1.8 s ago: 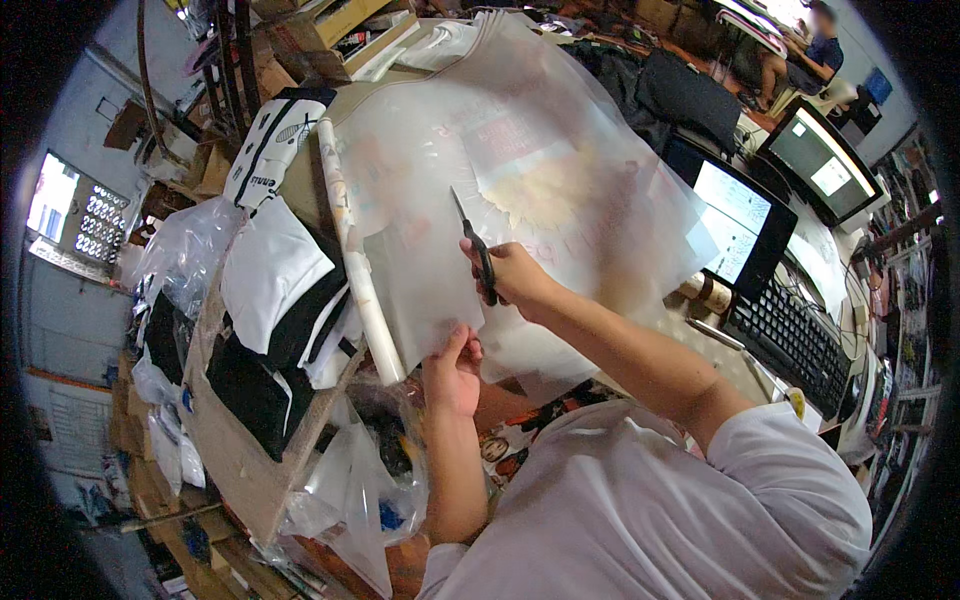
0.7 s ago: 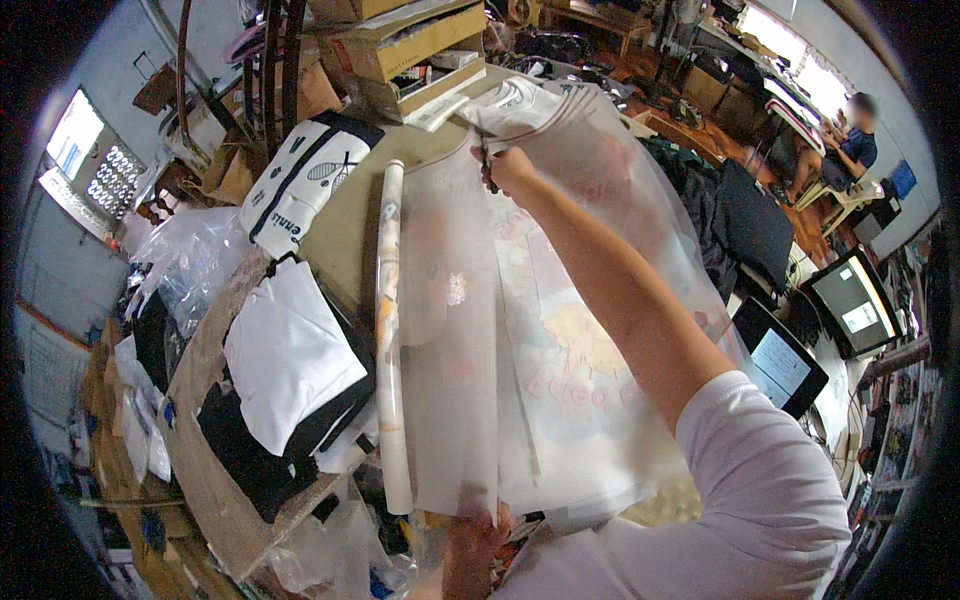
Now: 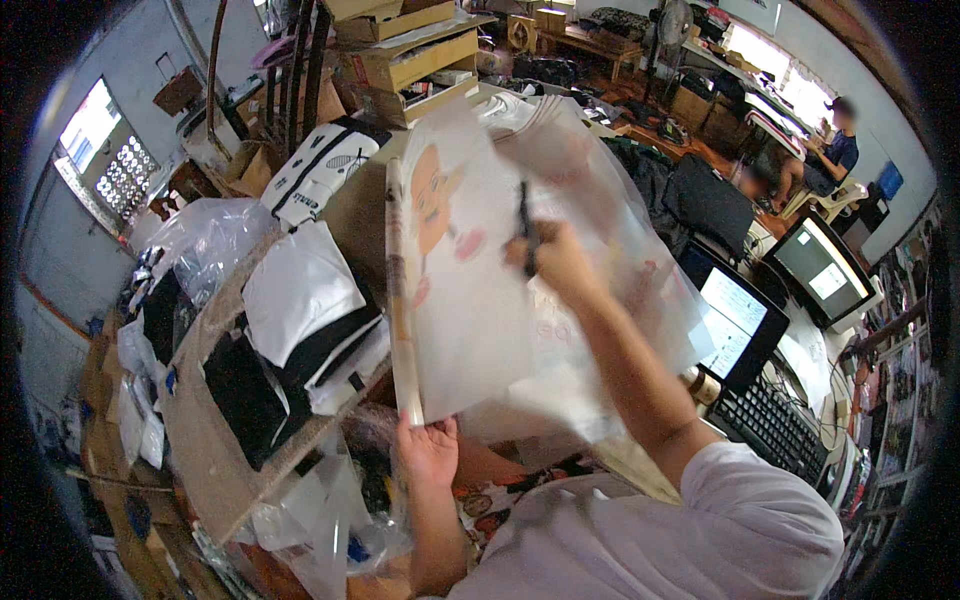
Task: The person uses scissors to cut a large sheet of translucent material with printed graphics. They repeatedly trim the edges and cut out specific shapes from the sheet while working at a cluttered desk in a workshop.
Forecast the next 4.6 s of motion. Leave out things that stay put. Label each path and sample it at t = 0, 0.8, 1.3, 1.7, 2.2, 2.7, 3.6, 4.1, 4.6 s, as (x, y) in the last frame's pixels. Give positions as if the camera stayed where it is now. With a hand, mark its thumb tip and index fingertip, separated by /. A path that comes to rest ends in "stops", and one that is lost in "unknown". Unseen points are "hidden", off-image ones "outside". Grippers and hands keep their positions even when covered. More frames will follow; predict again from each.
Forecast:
black-handled scissors: (526, 217) (553, 418) (520, 335) (489, 220) (473, 141) (475, 294) (558, 474) (526, 392) (490, 244)
roll of translucent printed film: (447, 277) (472, 315) (446, 305) (424, 293) (420, 290) (421, 295) (475, 309) (459, 311) (426, 302)
left hand: (400, 411)/(415, 396) (486, 387)/(485, 389) (494, 393)/(489, 387) (491, 415)/(483, 407) (456, 446)/(456, 434) (461, 408)/(457, 398) (484, 384)/(474, 375) (491, 384)/(481, 375) (486, 410)/(476, 396)
right hand: (507, 252)/(511, 251) (565, 432)/(555, 465) (514, 339)/(522, 370) (479, 220)/(492, 244) (465, 140)/(465, 154) (469, 326)/(482, 323) (582, 485)/(563, 515) (522, 407)/(527, 435) (479, 244)/(494, 269)

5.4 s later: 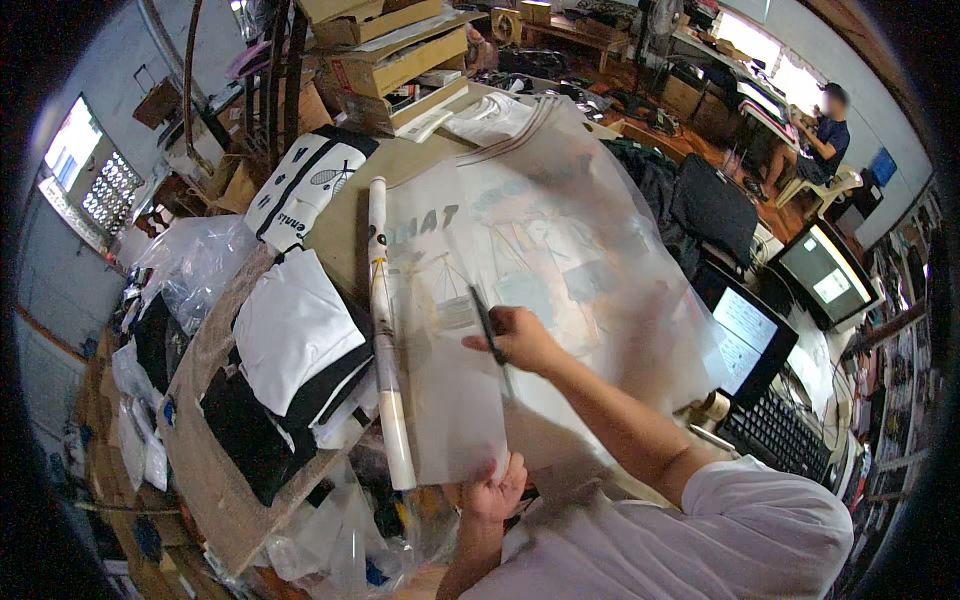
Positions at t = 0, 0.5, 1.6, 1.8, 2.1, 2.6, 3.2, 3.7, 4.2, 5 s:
black-handled scissors: (482, 312) (689, 187) (511, 381) (501, 319) (471, 234) (537, 226) (687, 207) (572, 508) (541, 426) (484, 264)
roll of translucent printed film: (426, 330) (496, 303) (446, 341) (435, 335) (420, 325) (433, 333) (491, 317) (477, 339) (460, 343) (427, 334)
left hand: (480, 464)/(494, 458) (428, 442)/(452, 414) (488, 436)/(482, 431) (495, 442)/(479, 449) (484, 461)/(479, 452) (492, 487)/(492, 473) (451, 444)/(460, 412) (496, 424)/(495, 432) (494, 447)/(491, 457) (487, 478)/(492, 483)
right hand: (473, 338)/(493, 333) (671, 208)/(671, 207) (502, 386)/(510, 420) (492, 317)/(503, 353) (460, 239)/(478, 260) (514, 233)/(523, 258) (674, 239)/(681, 239) (591, 518)/(583, 543) (543, 444)/(548, 468) (476, 268)/(494, 295)

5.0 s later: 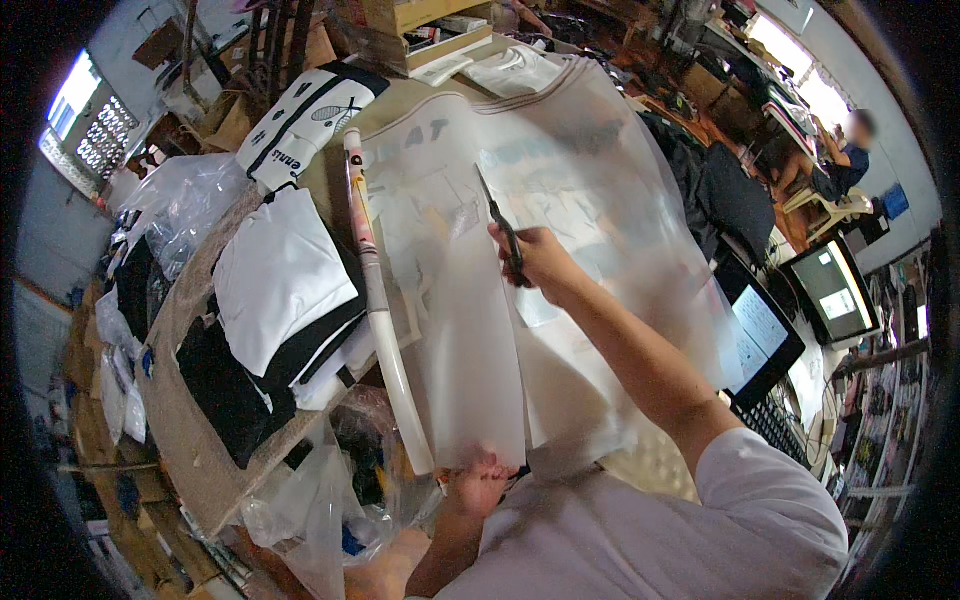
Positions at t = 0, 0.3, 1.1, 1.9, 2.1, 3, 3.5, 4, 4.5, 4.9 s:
black-handled scissors: (499, 222) (486, 112) (655, 175) (648, 473) (612, 519) (632, 450) (629, 444) (617, 379) (593, 317) (580, 328)
roll of translucent printed film: (426, 292) (429, 291) (474, 302) (462, 321) (475, 330) (505, 325) (502, 332) (496, 330) (469, 332) (472, 342)
left hand: (478, 455)/(482, 460) (463, 484)/(479, 468) (418, 447)/(448, 396) (521, 421)/(530, 419) (517, 421)/(517, 419) (569, 419)/(553, 391) (575, 414)/(560, 396) (575, 429)/(566, 406) (564, 443)/(560, 408) (557, 451)/(564, 413)
right hand: (491, 225)/(506, 257) (469, 106)/(479, 132) (638, 229)/(641, 229) (677, 481)/(655, 490) (631, 536)/(617, 550) (650, 466)/(627, 491) (636, 468)/(631, 491) (624, 392)/(636, 419) (607, 330)/(631, 346) (591, 345)/(614, 363)

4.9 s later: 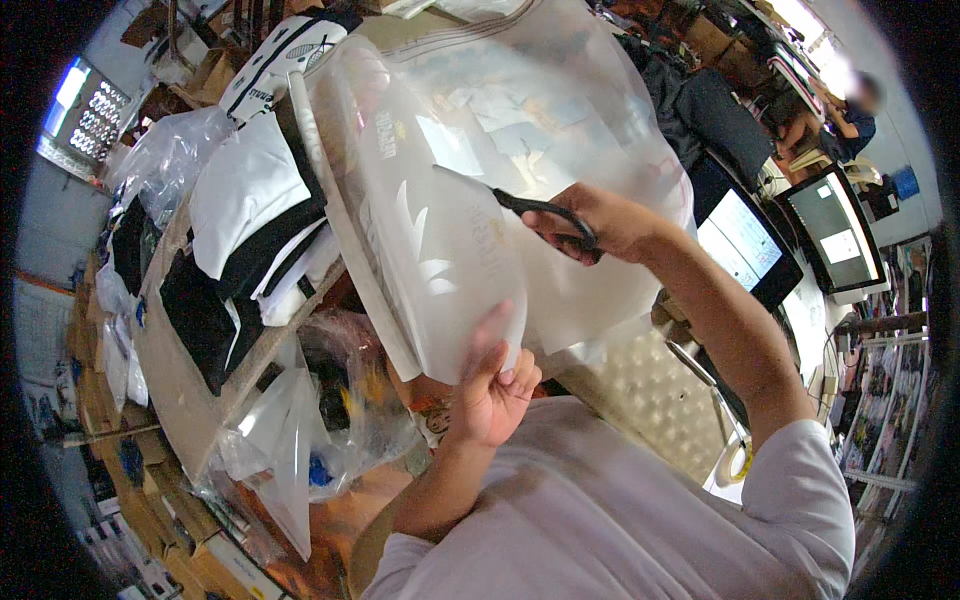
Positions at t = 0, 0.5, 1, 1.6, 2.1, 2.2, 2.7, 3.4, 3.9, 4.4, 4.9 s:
black-handled scissors: (514, 204) (452, 189) (431, 107) (474, 49) (473, 206) (496, 166) (721, 117) (618, 398) (573, 328) (561, 327) (535, 224)
roll of translucent printed film: (399, 222) (381, 204) (382, 187) (379, 170) (381, 205) (390, 210) (453, 172) (468, 175) (471, 176) (450, 176) (418, 172)
left hand: (495, 346)/(506, 306) (458, 360)/(476, 311) (457, 368)/(480, 318) (448, 402)/(486, 370) (395, 374)/(370, 355) (390, 358)/(373, 336) (358, 314)/(365, 302) (507, 288)/(498, 264) (504, 279)/(490, 259) (500, 279)/(494, 272) (479, 297)/(472, 275)
right hand: (526, 220)/(560, 248) (449, 193)/(463, 239) (414, 100)/(432, 137) (458, 62)/(478, 85) (462, 242)/(482, 242) (480, 206)/(490, 206) (703, 129)/(699, 138) (650, 416)/(618, 440) (591, 348)/(561, 386) (568, 346)/(554, 386) (532, 227)/(527, 270)

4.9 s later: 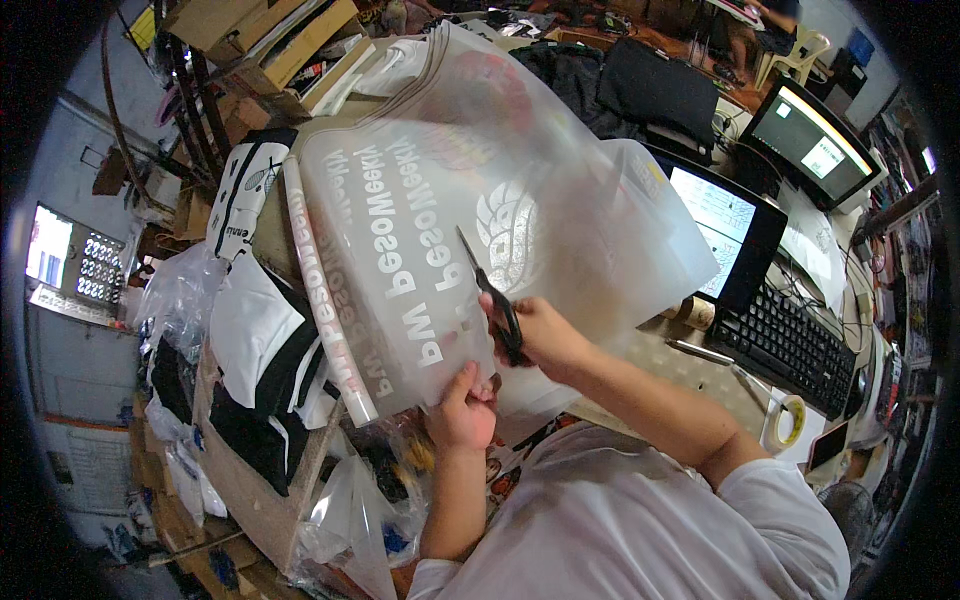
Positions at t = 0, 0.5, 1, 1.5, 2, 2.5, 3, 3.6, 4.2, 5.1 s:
black-handled scissors: (487, 291) (447, 206) (438, 182) (435, 168) (441, 169) (437, 156) (430, 140) (427, 132) (370, 105) (434, 255)
roll of translucent printed film: (378, 277) (372, 267) (374, 261) (367, 264) (381, 265) (384, 267) (383, 265) (384, 263) (361, 265) (379, 296)
left hand: (466, 368)/(457, 348) (463, 385)/(463, 353) (450, 393)/(457, 358) (457, 405)/(457, 367) (477, 413)/(487, 395) (484, 410)/(481, 384) (489, 414)/(483, 387) (506, 425)/(481, 390) (457, 427)/(450, 395) (493, 353)/(452, 325)
right hand: (483, 297)/(497, 333) (436, 205)/(453, 238) (438, 173)/(444, 212) (429, 165)/(454, 196) (437, 172)/(462, 196) (444, 150)/(458, 182) (431, 133)/(452, 164) (430, 137)/(453, 162) (359, 102)/(380, 117) (441, 306)/(453, 291)

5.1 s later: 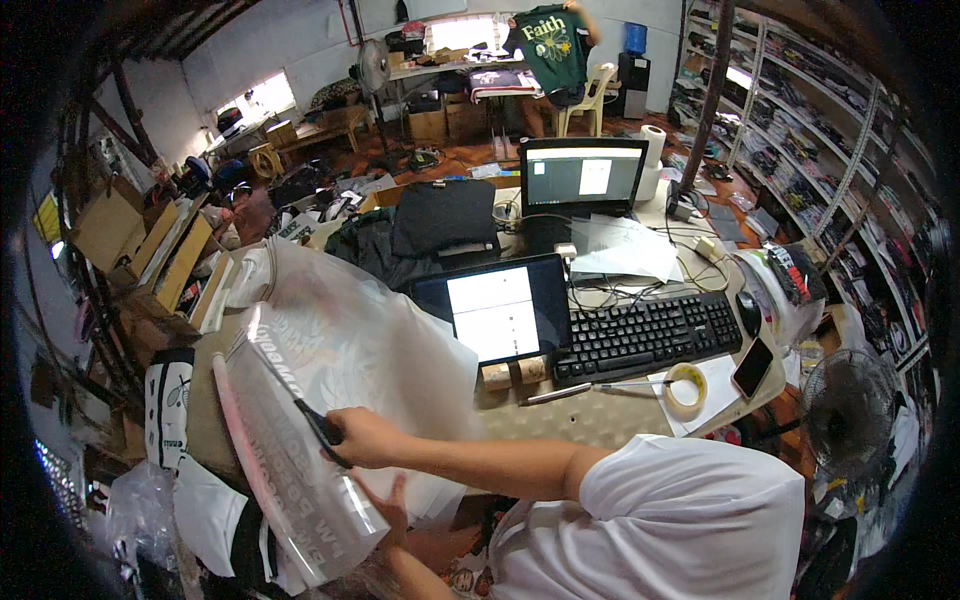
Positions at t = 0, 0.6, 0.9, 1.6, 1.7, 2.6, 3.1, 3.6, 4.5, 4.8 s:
black-handled scissors: (309, 415) (284, 428) (279, 431) (356, 276) (371, 269) (495, 486) (487, 475) stops
roll of translucent printed film: (288, 457) (289, 477) (277, 465) (302, 443) (306, 437) (318, 433) stops
left hand: (394, 476)/(353, 467) (363, 473)/(339, 465) (382, 495)/(357, 490) (339, 563)/(338, 553) (341, 558)/(338, 548) (426, 502)/(416, 494) (424, 504)/(413, 500) (421, 510)/(410, 507) (412, 497)/(402, 494) (411, 496)/(401, 494)
right hand: (327, 449)/(334, 437) (308, 449)/(306, 435) (304, 465)/(312, 452) (342, 317)/(351, 317) (364, 305)/(372, 303) (521, 499)/(516, 497) (519, 482)/(517, 481) stops

